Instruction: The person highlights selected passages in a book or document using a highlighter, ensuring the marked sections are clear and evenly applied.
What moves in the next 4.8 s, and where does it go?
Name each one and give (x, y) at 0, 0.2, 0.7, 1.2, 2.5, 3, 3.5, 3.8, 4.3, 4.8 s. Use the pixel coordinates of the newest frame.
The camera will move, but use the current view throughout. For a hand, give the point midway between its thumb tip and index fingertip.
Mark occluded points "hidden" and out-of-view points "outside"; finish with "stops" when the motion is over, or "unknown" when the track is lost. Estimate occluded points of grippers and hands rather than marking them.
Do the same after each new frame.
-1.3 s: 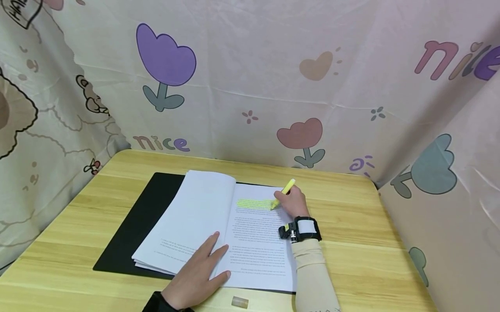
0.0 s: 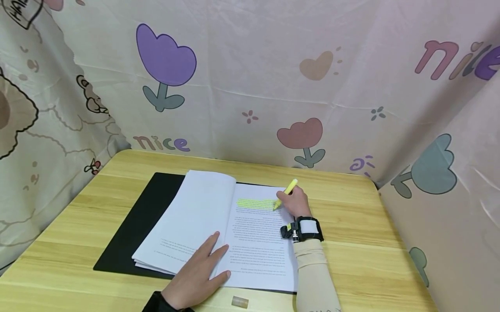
yellow highlighter: (286, 193) (287, 193) (287, 193) (288, 193) (291, 194) (294, 194) (297, 188) (284, 187) (257, 193) (254, 196)
right hand: (277, 197) (278, 197) (278, 197) (279, 196) (282, 197) (286, 195) (288, 189) (275, 189) (248, 193) (244, 199)

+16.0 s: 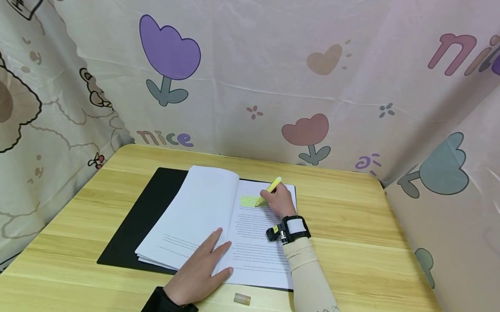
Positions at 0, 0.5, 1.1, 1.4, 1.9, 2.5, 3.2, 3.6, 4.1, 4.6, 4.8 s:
yellow highlighter: (269, 191) (270, 191) (271, 190) (272, 190) (273, 190) (274, 190) (276, 190) stops
right hand: (261, 195) (261, 195) (263, 195) (264, 195) (265, 195) (266, 195) (268, 195) (268, 194) stops

